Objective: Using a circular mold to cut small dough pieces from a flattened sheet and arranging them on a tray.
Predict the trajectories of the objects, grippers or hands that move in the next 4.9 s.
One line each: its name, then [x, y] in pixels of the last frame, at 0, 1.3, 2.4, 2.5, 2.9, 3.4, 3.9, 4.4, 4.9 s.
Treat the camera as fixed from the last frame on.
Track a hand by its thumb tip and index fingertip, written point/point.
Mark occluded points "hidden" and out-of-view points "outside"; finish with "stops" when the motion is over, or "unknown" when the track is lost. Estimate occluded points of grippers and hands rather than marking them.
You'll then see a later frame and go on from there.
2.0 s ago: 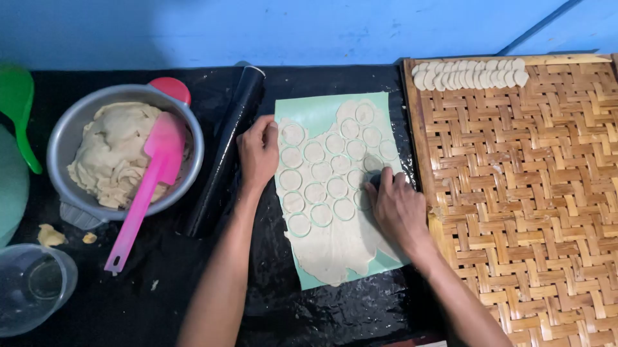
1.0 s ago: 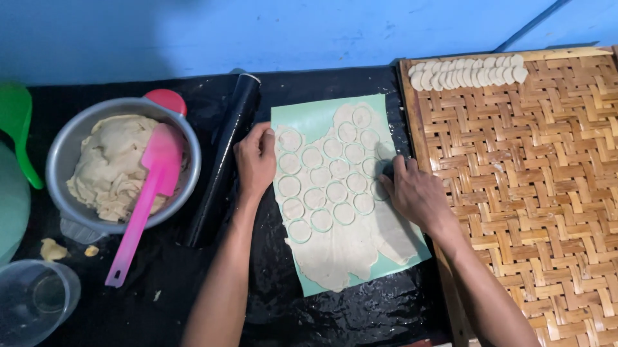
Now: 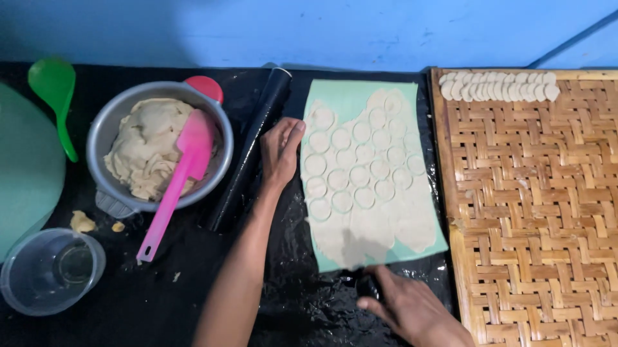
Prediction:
small black round mold: [367, 286] [319, 224] [340, 215] [339, 217] [373, 213] [365, 214] [361, 213] [387, 208] [383, 205]
right hand: [362, 302]/[369, 270] [311, 232]/[332, 214] [331, 223]/[353, 207] [329, 226]/[350, 211] [361, 219]/[384, 203] [350, 220]/[372, 208] [352, 216]/[373, 206] [375, 212]/[398, 199] [374, 208]/[398, 204]

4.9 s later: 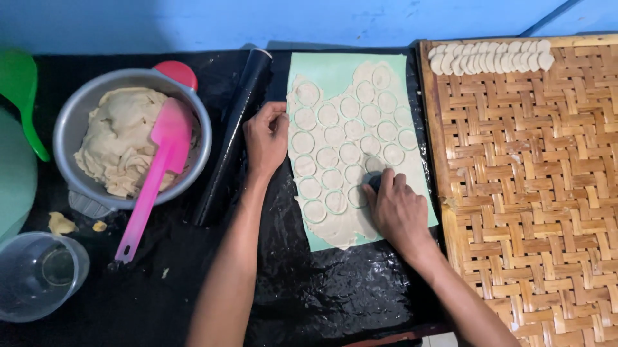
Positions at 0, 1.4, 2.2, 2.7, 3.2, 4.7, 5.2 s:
small black round mold: [375, 182] [424, 165] [417, 163] [380, 264] [351, 222] [347, 199] [338, 202]
green mat with flattened dough sheet: [354, 149] [354, 149] [354, 149] [354, 149] [351, 131] stops
right hand: [366, 186]/[390, 180] [416, 171]/[436, 153] [403, 168]/[429, 167] [375, 276]/[392, 259] [345, 232]/[361, 213] [338, 206]/[360, 190] [330, 208]/[356, 196]

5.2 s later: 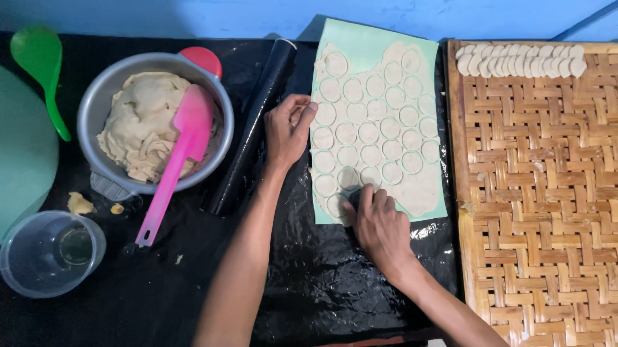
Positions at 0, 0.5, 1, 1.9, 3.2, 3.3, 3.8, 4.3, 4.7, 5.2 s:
small black round mold: [356, 199] [356, 200] [398, 192] [380, 195] [404, 192] [402, 188] [436, 184] [428, 182] [428, 180] [457, 181]
right hand: [348, 204]/[375, 194] [344, 212]/[364, 196] [387, 198]/[412, 181] [370, 199]/[393, 189] [391, 199]/[413, 190] [392, 194]/[419, 192] [423, 187]/[443, 186] [416, 187]/[438, 178] [414, 187]/[437, 183] [447, 180]/[463, 178]

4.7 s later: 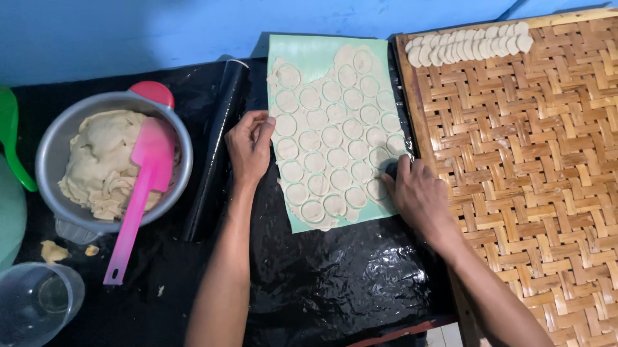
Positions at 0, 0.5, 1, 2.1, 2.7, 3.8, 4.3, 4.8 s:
small black round mold: [393, 170] [418, 165] [398, 194] [410, 169] hidden hidden hidden [350, 40]
green mat with flattened dough sheet: [338, 134] [338, 135] [339, 136] [342, 146] [327, 167] [340, 153] stops
pink spatula: [144, 188] [144, 188] [144, 188] [144, 188] [144, 188] [223, 173] [371, 177] [342, 189]
left hand: [271, 118]/[270, 118] [271, 119]/[271, 117] [273, 119]/[270, 117] [270, 127]/[277, 136] [257, 177]/[269, 166] [272, 178]/[268, 157] [277, 148]/[286, 135] [318, 175]/[299, 160]
right hand: [381, 178]/[403, 171] [408, 166]/[425, 162] [385, 203]/[405, 188] [399, 174]/[417, 156] [365, 70]/[375, 37] [260, 208]/[251, 175] [389, 192]/[385, 197] [358, 206]/[360, 195]

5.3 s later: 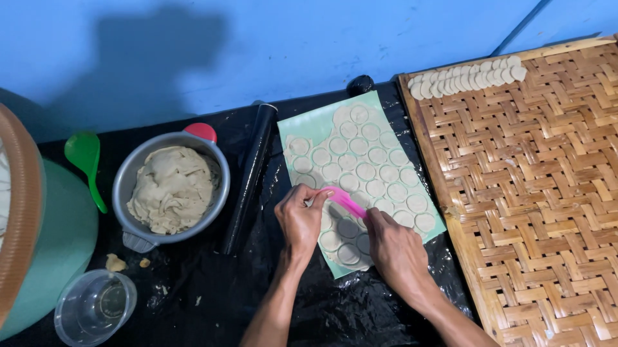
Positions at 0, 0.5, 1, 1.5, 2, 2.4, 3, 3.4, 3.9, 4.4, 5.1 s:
pink spatula: [357, 210] [368, 205] [385, 198] [384, 190] [356, 178] [358, 176] [353, 179] [350, 179] [364, 178] [457, 140] [458, 135]
small round dough piece: [302, 165] [302, 165] [302, 165] [302, 165] [302, 165] [302, 165] [302, 165] [299, 164] [323, 153] [427, 106] [414, 103]
left hand: [328, 192]/[315, 195] [338, 191]/[323, 174] [293, 134]/[273, 133] [264, 162]/[292, 151] [256, 164]/[291, 153] [258, 163]/[292, 151] [260, 162]/[292, 150] [260, 163]/[293, 151] [262, 164]/[296, 154] stops
right hand: [369, 220]/[370, 220] [385, 221]/[386, 212] [399, 216]/[400, 206] [391, 206]/[395, 207] [359, 190]/[364, 181] [360, 189]/[364, 180] [356, 189]/[361, 183] [354, 191]/[355, 188] [374, 189]/[365, 197] [458, 149]/[461, 151] [458, 143]/[466, 143]

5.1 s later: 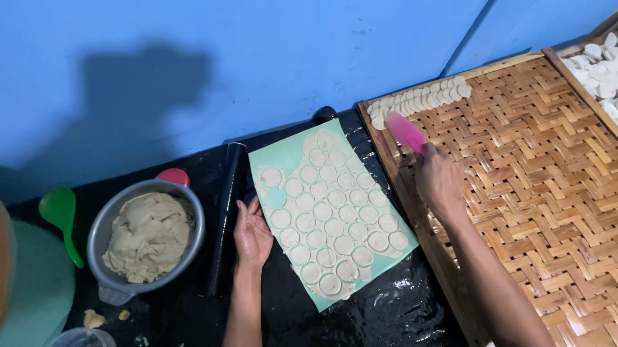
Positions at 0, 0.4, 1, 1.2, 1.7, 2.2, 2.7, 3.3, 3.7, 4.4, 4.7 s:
pink spatula: [419, 145] [360, 184] [339, 198] [340, 199] [333, 201] [399, 157] [414, 145] [380, 159] [320, 188] [313, 193] [309, 194]
small round dough piece: [294, 187] [294, 187] [294, 187] [294, 187] [291, 185] [366, 129] [383, 119] [374, 119] stops
right hand: [419, 153]/[427, 152] [364, 200]/[369, 191] [343, 215]/[348, 204] [345, 212]/[348, 206] [339, 214]/[340, 215] [402, 171]/[406, 169] [414, 153]/[420, 153] [385, 173]/[390, 165] [327, 205]/[331, 194] [317, 206]/[319, 201] [318, 206]/[314, 209]

